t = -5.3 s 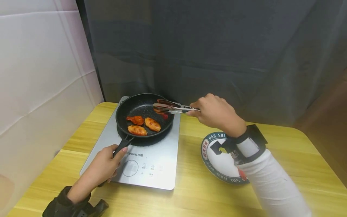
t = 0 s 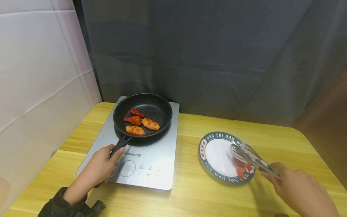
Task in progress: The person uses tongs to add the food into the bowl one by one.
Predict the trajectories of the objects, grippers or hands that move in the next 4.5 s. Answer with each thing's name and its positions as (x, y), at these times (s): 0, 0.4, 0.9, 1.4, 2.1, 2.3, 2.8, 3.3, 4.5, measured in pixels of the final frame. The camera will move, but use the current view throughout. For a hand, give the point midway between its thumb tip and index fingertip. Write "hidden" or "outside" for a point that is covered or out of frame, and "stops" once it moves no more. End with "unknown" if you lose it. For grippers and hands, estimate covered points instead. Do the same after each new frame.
metal tongs: (256, 162) (255, 165) (243, 158) (244, 157) (223, 129) (209, 120) (175, 111) (168, 112) (169, 111)
reddish-brown meat slab: (237, 160) (238, 157) (226, 149) (223, 148) (201, 121) (189, 114) (158, 110) (155, 115) (156, 116)
right hand: (270, 172) (267, 177) (255, 169) (256, 166) (239, 138) (224, 127) (189, 115) (183, 119) (181, 117)

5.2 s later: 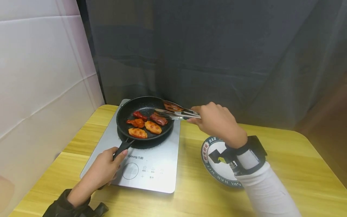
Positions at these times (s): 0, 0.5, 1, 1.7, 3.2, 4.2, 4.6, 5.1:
metal tongs: hidden (210, 124) (231, 141) (269, 166) (260, 171) (253, 153) (226, 131) (187, 106)
orange shrimp: hidden (245, 171) (245, 171) (245, 171) (238, 171) (233, 153) (208, 136) (169, 112)

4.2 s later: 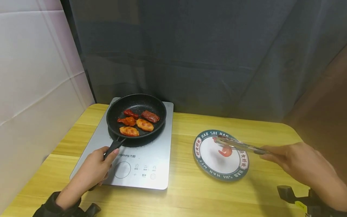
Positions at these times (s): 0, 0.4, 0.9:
metal tongs: (243, 146) (216, 126) (178, 103)
orange shrimp: (224, 148) (198, 132) (159, 109)
right hand: (266, 153) (239, 130) (196, 106)

